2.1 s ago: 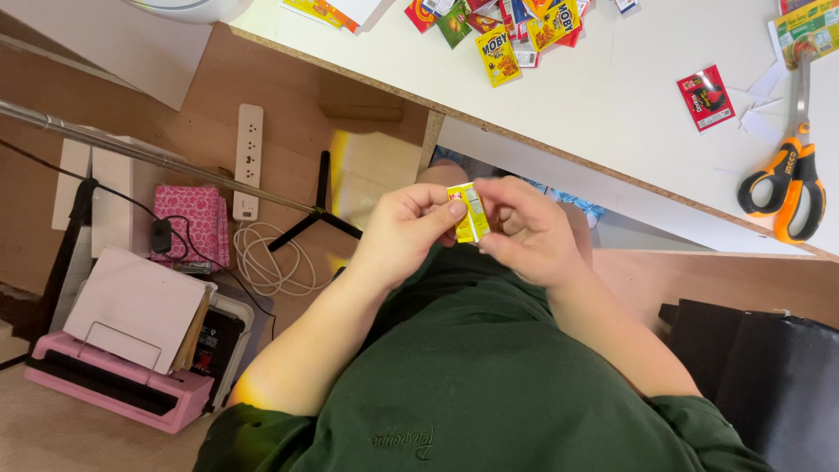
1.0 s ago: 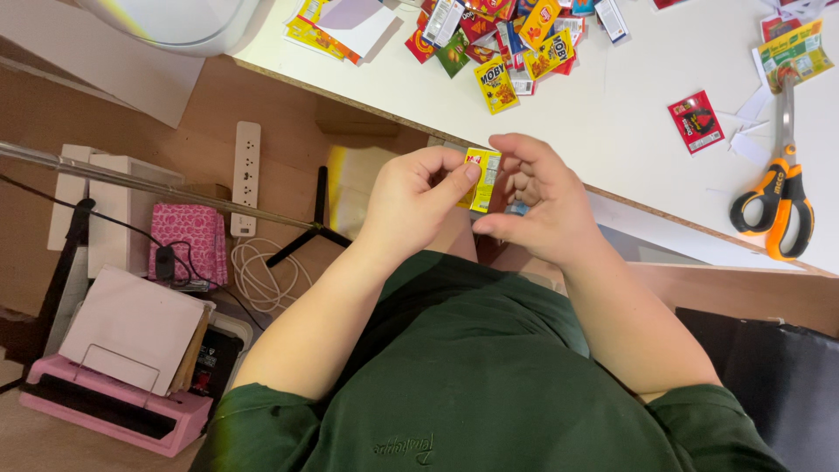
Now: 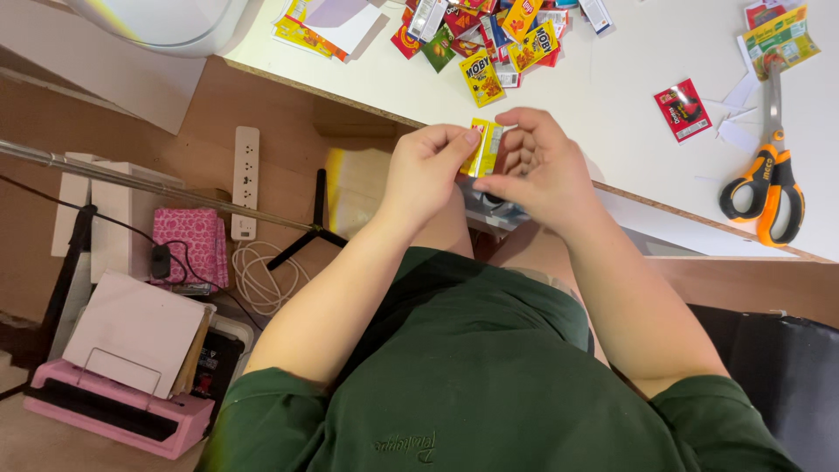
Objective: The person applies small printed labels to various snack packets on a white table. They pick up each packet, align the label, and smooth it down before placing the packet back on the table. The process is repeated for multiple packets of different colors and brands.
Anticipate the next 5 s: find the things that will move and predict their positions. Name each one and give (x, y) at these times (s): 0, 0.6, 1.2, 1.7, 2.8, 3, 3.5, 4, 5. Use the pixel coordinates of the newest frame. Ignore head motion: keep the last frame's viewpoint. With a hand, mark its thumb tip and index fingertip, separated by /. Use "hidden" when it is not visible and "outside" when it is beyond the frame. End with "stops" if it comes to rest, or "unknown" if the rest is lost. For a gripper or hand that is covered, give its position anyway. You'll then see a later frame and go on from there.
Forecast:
small yellow Tomi snack packet: (481, 148) (495, 113) (489, 165) (489, 174) (487, 186) (482, 180) (462, 199) (460, 207) (479, 201)
left hand: (472, 132)/(478, 146) (488, 106)/(494, 114) (480, 165)/(483, 175) (479, 169)/(484, 185) (477, 180)/(480, 199) (468, 177)/(473, 195) (471, 189)/(466, 185) (467, 184)/(466, 183) (478, 215)/(469, 207)
right hand: (477, 183)/(502, 121) (486, 150)/(510, 87) (484, 197)/(502, 139) (480, 213)/(505, 149) (509, 159)/(499, 199) (490, 172)/(483, 206) (472, 207)/(473, 228) (467, 208)/(465, 219) (501, 171)/(491, 190)

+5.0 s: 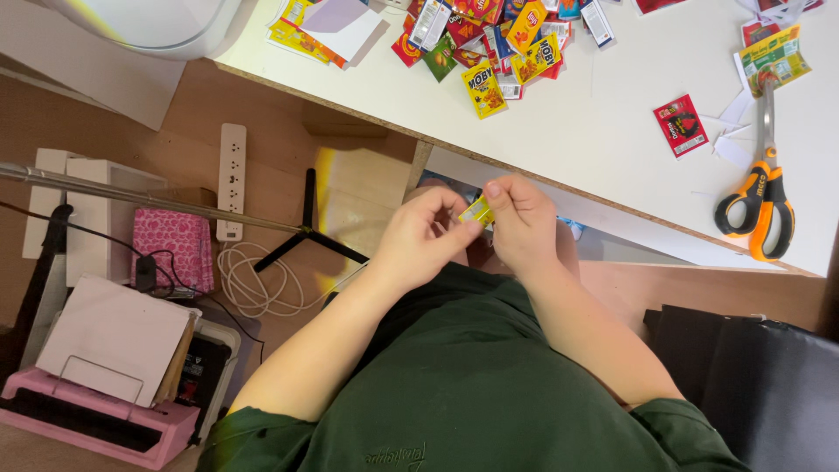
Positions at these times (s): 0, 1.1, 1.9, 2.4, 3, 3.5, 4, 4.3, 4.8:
small yellow Tomi snack packet: (477, 211) (489, 73) (502, 86) stops
small red snack packet with black picture: (680, 125) (680, 125) (670, 122) (648, 139) (630, 171) (589, 172) (547, 202) (554, 202) (543, 201)
left hand: (476, 226)/(467, 218) (413, 177)/(426, 188) (568, 159)/(573, 152) (617, 139)/(618, 128) (589, 177)/(581, 164) (573, 204)/(565, 179) (549, 219)/(543, 205) (551, 213)/(514, 168) (536, 207)/(532, 188)
right hand: (499, 180)/(489, 199) (496, 90)/(494, 79) (646, 138)/(684, 106) (629, 152)/(650, 113) (607, 185)/(643, 137) (572, 204)/(600, 167) (542, 221)/(555, 189) (548, 216)/(554, 191) (547, 212)/(549, 193)

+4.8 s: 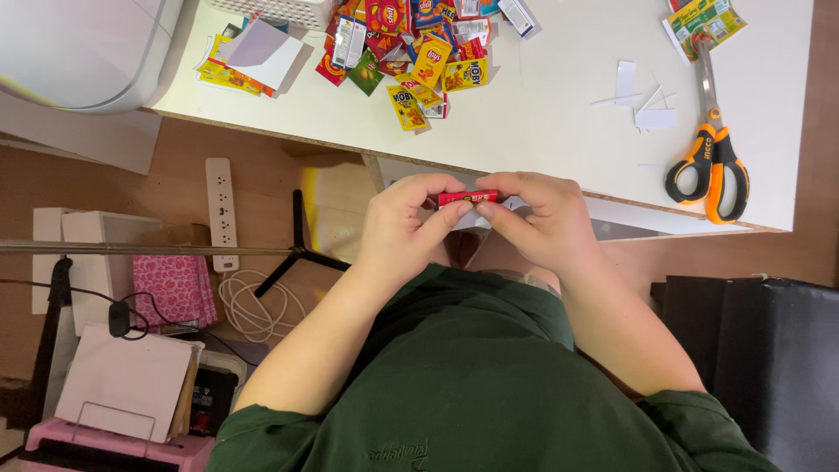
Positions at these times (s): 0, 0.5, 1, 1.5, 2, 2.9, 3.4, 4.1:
small red snack packet with black picture: (468, 198) (459, 202) (460, 209) (464, 211) (464, 214) (442, 223) (450, 229) (436, 211)
left hand: (467, 203)/(461, 185) (461, 203)/(458, 194) (460, 205)/(459, 199) (461, 206)/(461, 200) (450, 197)/(455, 201) (432, 213)/(437, 200) (435, 210)/(438, 215) (413, 189)/(416, 208)
right hand: (483, 207)/(481, 188) (471, 204)/(473, 189) (474, 203)/(472, 197) (475, 196)/(473, 201) (475, 196)/(473, 204) (460, 207)/(454, 203) (462, 211)/(453, 208) (472, 220)/(467, 168)

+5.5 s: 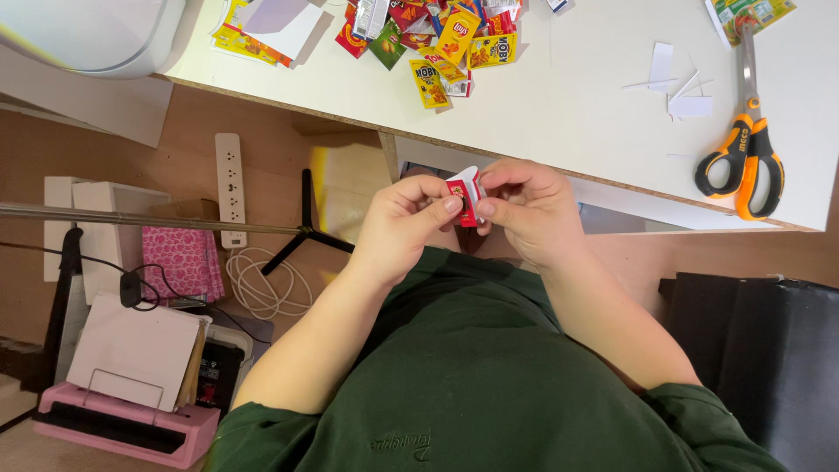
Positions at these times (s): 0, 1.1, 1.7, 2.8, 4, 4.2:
left hand: (460, 197)/(457, 195) (461, 195)/(462, 204) (457, 191)/(459, 204) (440, 189)/(450, 210) (472, 208)/(461, 182) (464, 206)/(457, 180)
right hand: (475, 206)/(487, 186) (457, 248)/(467, 172) (458, 245)/(476, 173) (452, 253)/(477, 180) (477, 183)/(483, 167) (485, 181)/(485, 164)

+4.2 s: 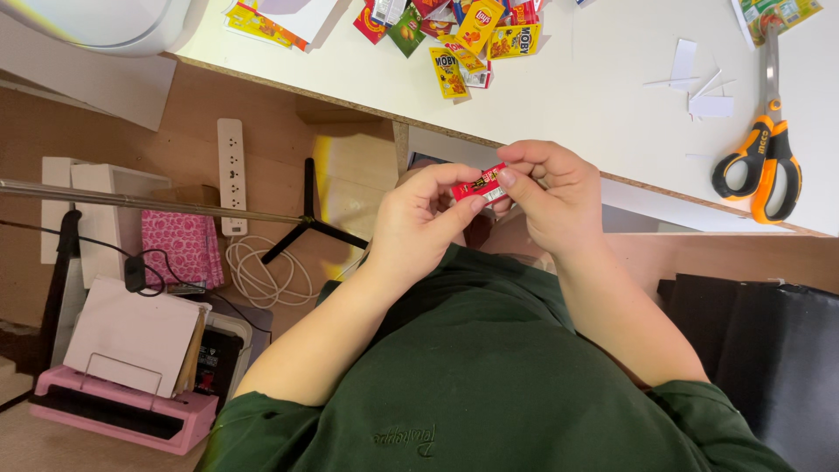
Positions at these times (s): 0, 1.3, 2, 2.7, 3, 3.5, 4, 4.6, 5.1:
small red snack packet with black picture: (481, 186) (480, 208) (483, 210) (479, 197) (481, 194) (483, 193) (473, 177) stops
left hand: (481, 200)/(474, 173) (473, 227)/(481, 187) (472, 225)/(481, 190) (471, 195)/(474, 167) (464, 186)/(466, 168) (461, 184)/(465, 166) (446, 175)/(452, 158) (445, 174)/(446, 160) (454, 177)/(455, 161)
right hand: (501, 175)/(502, 157) (491, 205)/(494, 199) (498, 203)/(493, 204) (494, 194)/(488, 166) (472, 216)/(477, 167) (471, 208)/(478, 163) (477, 194)/(498, 157) (467, 190)/(494, 165) (500, 165)/(498, 160)

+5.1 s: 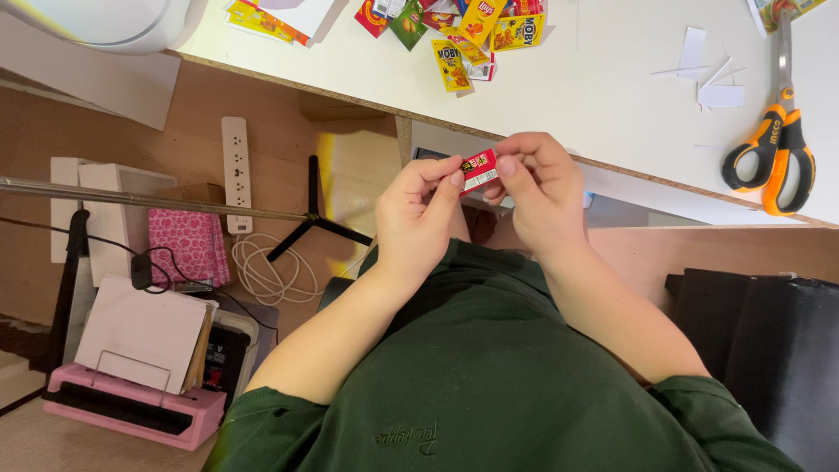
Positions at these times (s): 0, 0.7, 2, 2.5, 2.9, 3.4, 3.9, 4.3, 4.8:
small red snack packet with black picture: (478, 170) (483, 184) (486, 175) (470, 179) (484, 195) (488, 195) stops
left hand: (456, 172)/(457, 156) (477, 211)/(479, 162) (460, 177)/(465, 160) (465, 177)/(448, 179) (477, 190)/(478, 200) (476, 184)/(483, 195) (485, 201)/(489, 209) (483, 195)/(488, 205) (479, 194)/(485, 207)
right hand: (503, 159)/(501, 154) (500, 155)/(503, 179) (478, 201)/(513, 134) (456, 209)/(489, 154) (477, 223)/(496, 162) (469, 224)/(501, 168) (477, 230)/(505, 170) (473, 226)/(506, 168) (482, 249)/(511, 164)

